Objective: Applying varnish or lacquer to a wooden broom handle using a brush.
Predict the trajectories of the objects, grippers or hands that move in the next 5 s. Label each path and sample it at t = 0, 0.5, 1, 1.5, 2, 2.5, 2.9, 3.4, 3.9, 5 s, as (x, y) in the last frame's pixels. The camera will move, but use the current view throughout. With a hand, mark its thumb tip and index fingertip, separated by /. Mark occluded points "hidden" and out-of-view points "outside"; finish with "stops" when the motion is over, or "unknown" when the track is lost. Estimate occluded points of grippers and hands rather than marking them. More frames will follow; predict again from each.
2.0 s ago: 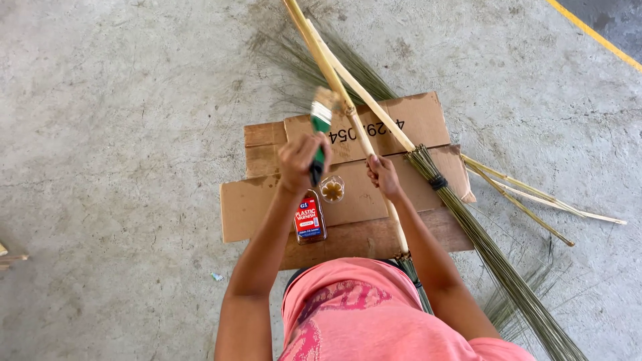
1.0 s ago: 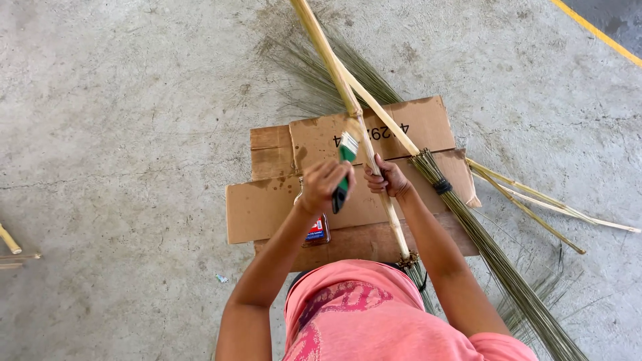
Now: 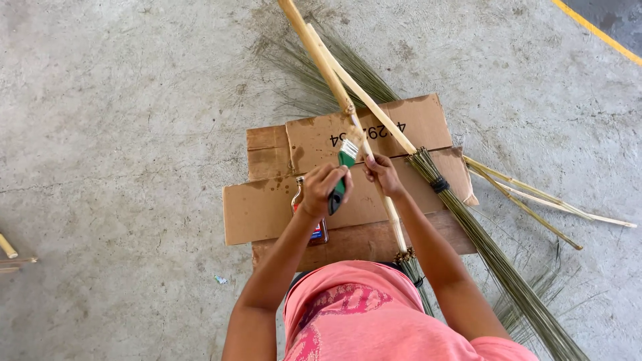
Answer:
green-handled paintbrush: (344, 166) (325, 156) (323, 132) (358, 150) (347, 146) (316, 178) (327, 191) (336, 176) (360, 146) (98, 52)
stick broom with yellow bamboo handle: (402, 248) (406, 255) (407, 256) (408, 253) (425, 261) (447, 205) (432, 206) (426, 207) (397, 168) (151, 75)
left hand: (352, 174)/(345, 176) (331, 156)/(328, 155) (335, 143)/(328, 137) (378, 153)/(366, 149) (358, 146)/(356, 149) (321, 174)/(317, 174) (335, 188)/(331, 185) (336, 177)/(341, 175) (369, 132)/(374, 131) (67, 35)/(106, 39)
right hand: (368, 157)/(360, 159) (380, 155)/(370, 169) (383, 154)/(377, 171) (387, 149)/(375, 166) (400, 205)/(399, 213) (423, 123)/(435, 119) (410, 123)/(412, 126) (409, 126)/(403, 120) (365, 76)/(378, 32) outside/(498, 338)

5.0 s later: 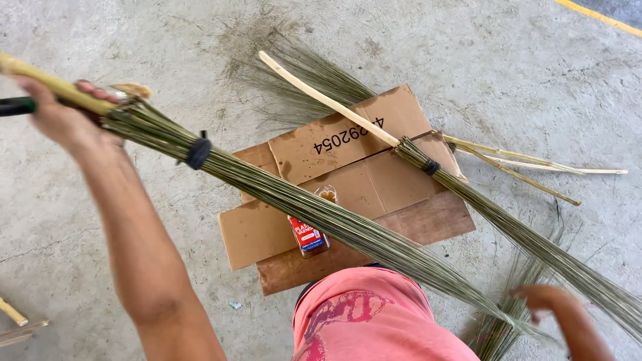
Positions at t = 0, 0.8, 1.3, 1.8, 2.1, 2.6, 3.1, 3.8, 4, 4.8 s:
green-handled paintbrush: (55, 100) (132, 73) (82, 104) (32, 136) (235, 100) (339, 129) (257, 162) (302, 175) (305, 175) (261, 166)
stick broom with yellow bamboo handle: (112, 112) (181, 85) (123, 98) (73, 109) (277, 93) (373, 140) (386, 127) (414, 150) (409, 146) (403, 143)
left hand: (21, 89)/(60, 86) (116, 55)/(139, 56) unknown
right hand: (536, 319)/(507, 296) (464, 310)/(453, 284) unknown

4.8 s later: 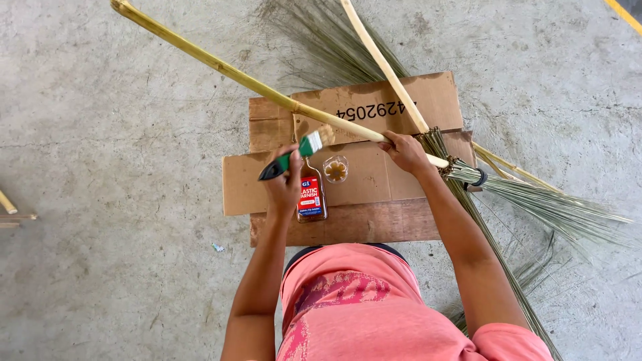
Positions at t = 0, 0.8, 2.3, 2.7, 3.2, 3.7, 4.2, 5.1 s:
green-handled paintbrush: (296, 153) (316, 128) (328, 109) (319, 107) (324, 108) (332, 116) (344, 130) (331, 162)
stick broom with yellow bamboo handle: (446, 165) (441, 171) (439, 176) (440, 176) (441, 184) stops
left hand: (299, 154)/(302, 150) (328, 128)/(321, 124) (335, 109)/(326, 105) (326, 103)/(320, 102) (332, 105)/(325, 105) (341, 111)/(329, 112) (349, 123)/(340, 126) (342, 156)/(332, 160)
right hand: (377, 144)/(383, 141) (371, 149)/(373, 136) (366, 153)/(373, 146) (365, 154)/(370, 144) (364, 155)/(371, 147) (370, 146)/(372, 143) (366, 147)/(368, 142) (365, 146)/(371, 148)

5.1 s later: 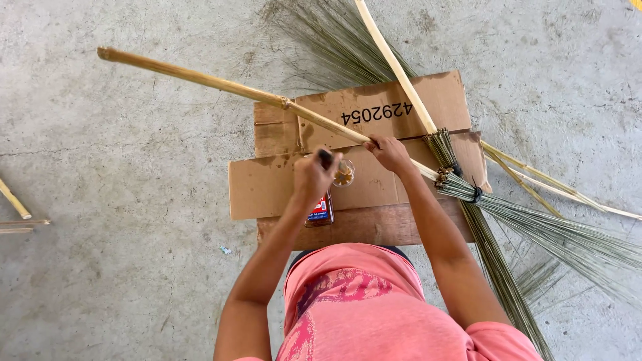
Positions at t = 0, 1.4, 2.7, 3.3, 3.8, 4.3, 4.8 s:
green-handled paintbrush: (328, 160) (332, 173) (304, 126) (325, 127) (326, 122) (323, 114) (339, 114)
left hand: (339, 155)/(329, 158) (342, 176)/(332, 174) (319, 123)/(311, 128) (332, 118)/(324, 122) (331, 112)/(323, 119) (327, 108)/(319, 114) (337, 110)/(330, 110)

